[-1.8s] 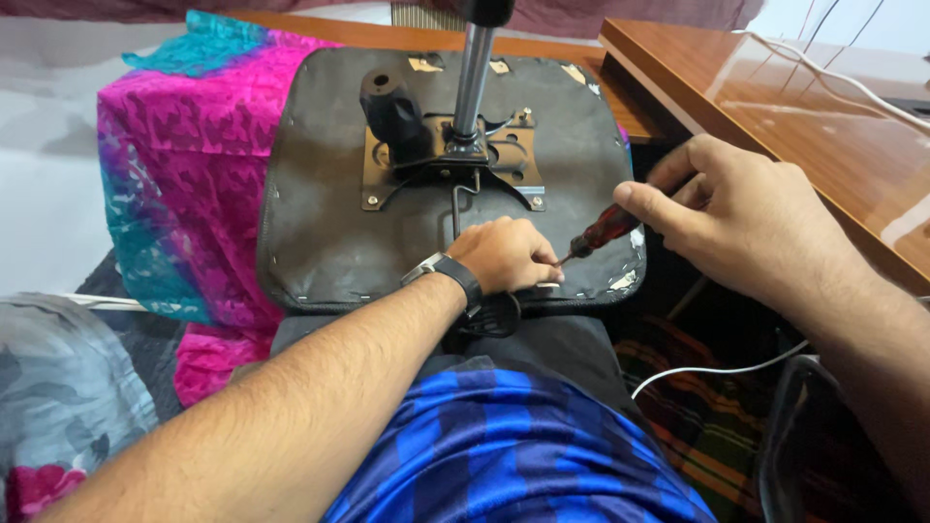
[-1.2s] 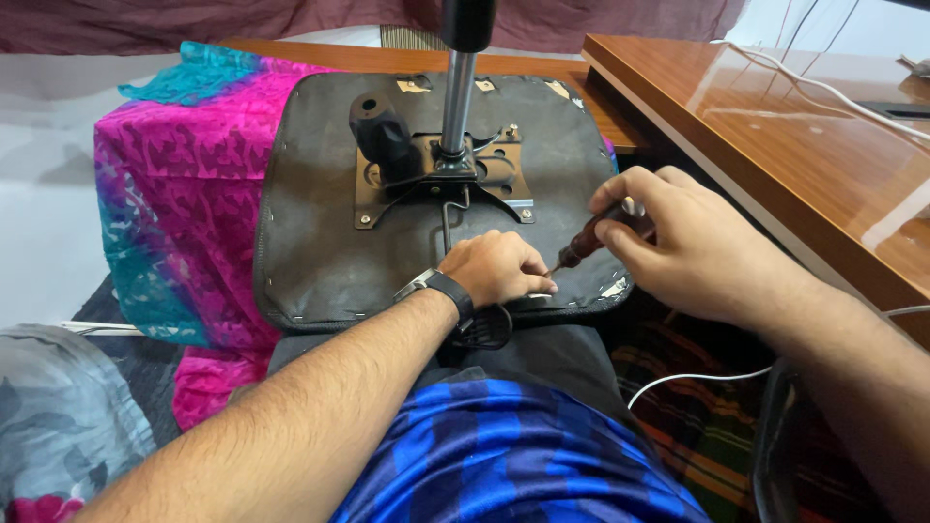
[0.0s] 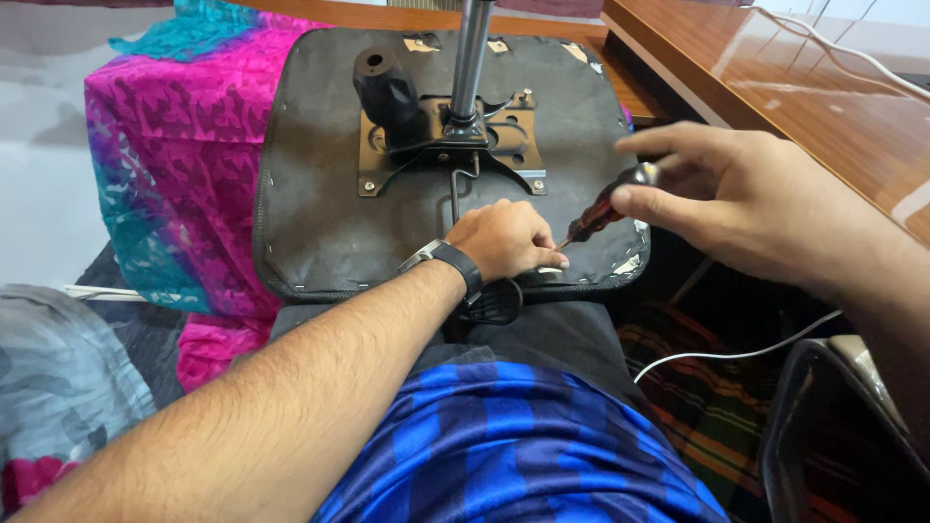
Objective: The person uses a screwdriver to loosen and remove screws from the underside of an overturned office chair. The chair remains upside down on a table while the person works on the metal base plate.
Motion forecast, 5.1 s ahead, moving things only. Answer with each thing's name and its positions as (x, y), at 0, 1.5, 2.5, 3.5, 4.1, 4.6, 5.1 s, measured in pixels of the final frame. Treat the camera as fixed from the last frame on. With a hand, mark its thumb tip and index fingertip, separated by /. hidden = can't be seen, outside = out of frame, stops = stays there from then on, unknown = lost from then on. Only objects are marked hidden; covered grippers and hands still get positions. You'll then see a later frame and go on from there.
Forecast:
right hand: (617, 199)/(614, 154) (594, 217)/(595, 148) (619, 177)/(631, 177) (620, 194)/(629, 173) (594, 192)/(616, 151) (601, 184)/(642, 136) (603, 199)/(642, 160)

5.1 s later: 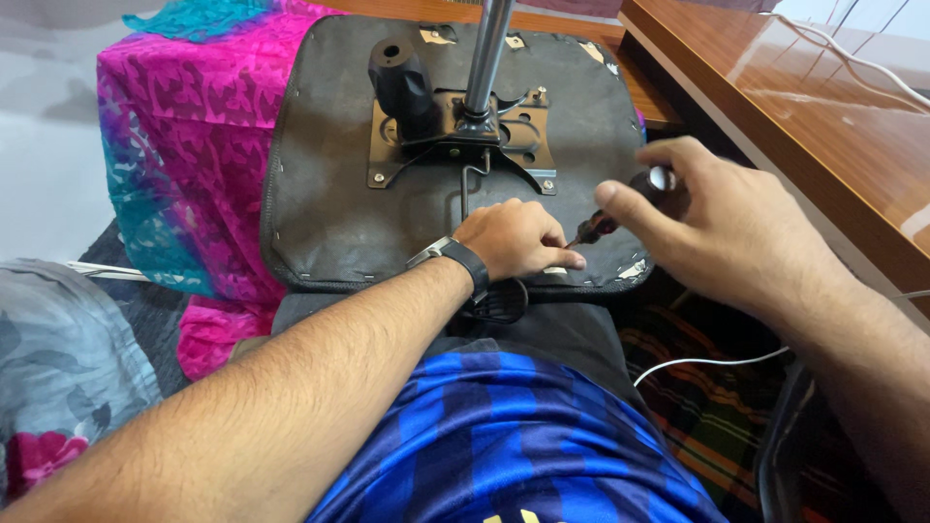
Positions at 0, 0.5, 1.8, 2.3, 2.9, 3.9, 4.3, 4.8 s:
red-handled screwdriver: (607, 219) (625, 254) (612, 221) (616, 219) (622, 221) (615, 216) stops
left hand: (585, 270)/(557, 257) (580, 276)/(559, 265) (544, 267)/(567, 247) (548, 266)/(560, 261) (549, 267)/(564, 263) (548, 275)/(556, 258) (534, 250)/(552, 244) (539, 262)/(561, 259)
right hand: (615, 202)/(656, 165) (626, 194)/(659, 196) (632, 200)/(642, 180) (639, 201)/(640, 181) (652, 206)/(650, 182) (644, 198)/(661, 167) (657, 202)/(653, 150) (662, 197)/(660, 149)

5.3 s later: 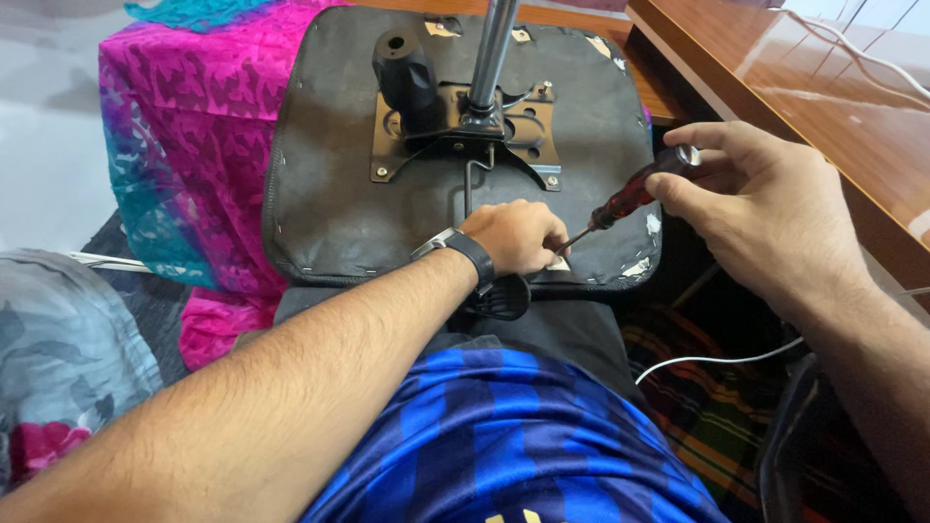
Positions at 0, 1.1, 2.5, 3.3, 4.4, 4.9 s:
red-handled screwdriver: (622, 203) (616, 215) (618, 224) (620, 224) (627, 224) (627, 234)
left hand: (554, 259)/(562, 253) (557, 264)/(560, 256) (586, 270)/(556, 256) stops
right hand: (662, 189)/(679, 145) (639, 174)/(646, 170) (626, 190)/(648, 189) (636, 192)/(663, 178) (636, 189)/(674, 166) (633, 187)/(660, 197)

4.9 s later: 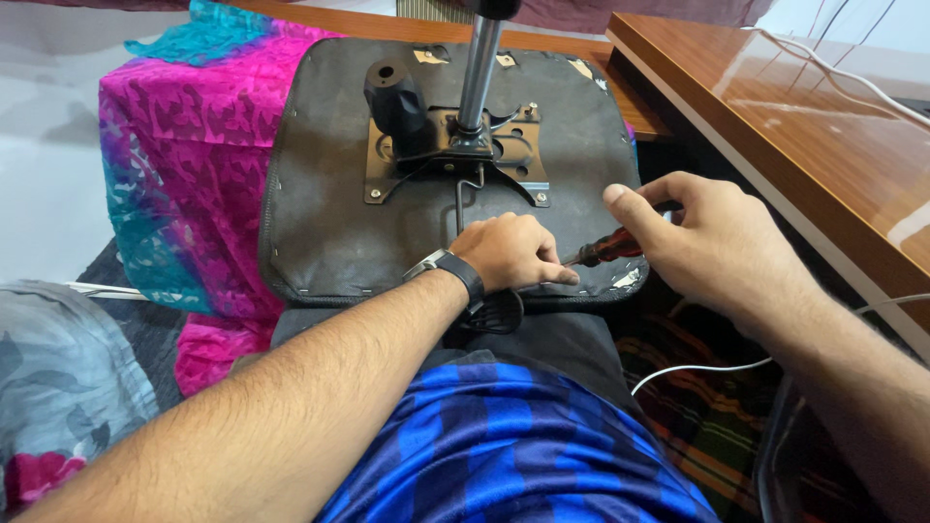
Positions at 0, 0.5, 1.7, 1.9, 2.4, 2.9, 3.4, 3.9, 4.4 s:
red-handled screwdriver: (613, 245) (595, 213) (596, 232) (598, 228) (607, 235) (605, 245) (602, 243) (605, 235) (602, 225)
right hand: (616, 201)/(644, 210) (622, 194)/(654, 206) (597, 215)/(609, 140) (626, 212)/(647, 200) (622, 219)/(685, 215) (617, 212)/(630, 217) (619, 204)/(644, 173) (614, 209)/(642, 158) (619, 206)/(622, 171)

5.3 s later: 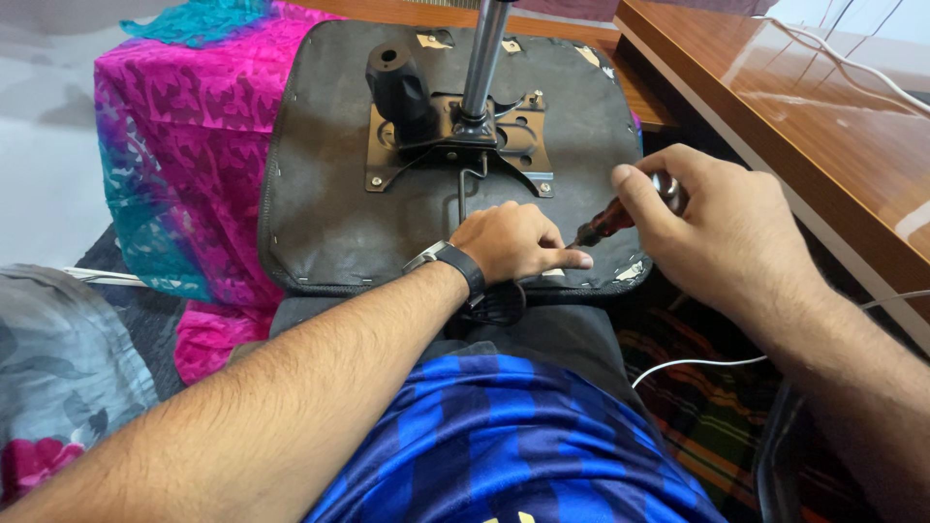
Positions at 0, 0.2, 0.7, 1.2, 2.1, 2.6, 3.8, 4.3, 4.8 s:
red-handled screwdriver: (612, 219) (600, 207) (592, 218) (603, 212) (587, 215) (596, 213) (606, 205) (610, 221) (613, 210)
right hand: (631, 191)/(650, 192) (611, 196)/(628, 146) (613, 200)/(632, 179) (636, 212)/(635, 173) (605, 195)/(597, 173) (625, 201)/(619, 173) (646, 191)/(687, 223) (634, 195)/(616, 185) (634, 185)/(629, 157)

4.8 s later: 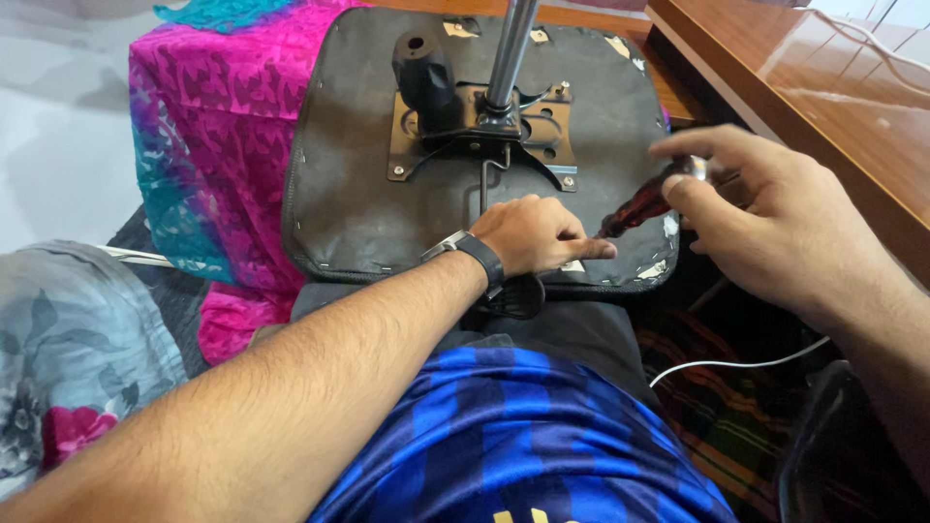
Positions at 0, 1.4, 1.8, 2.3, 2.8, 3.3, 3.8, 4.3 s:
right hand: (665, 182)/(660, 152) (647, 193)/(672, 144) (654, 175)/(668, 145) (642, 187)/(660, 139) (663, 176)/(685, 174) (659, 179)/(681, 192) (665, 179)/(700, 183) (666, 186)/(701, 193)

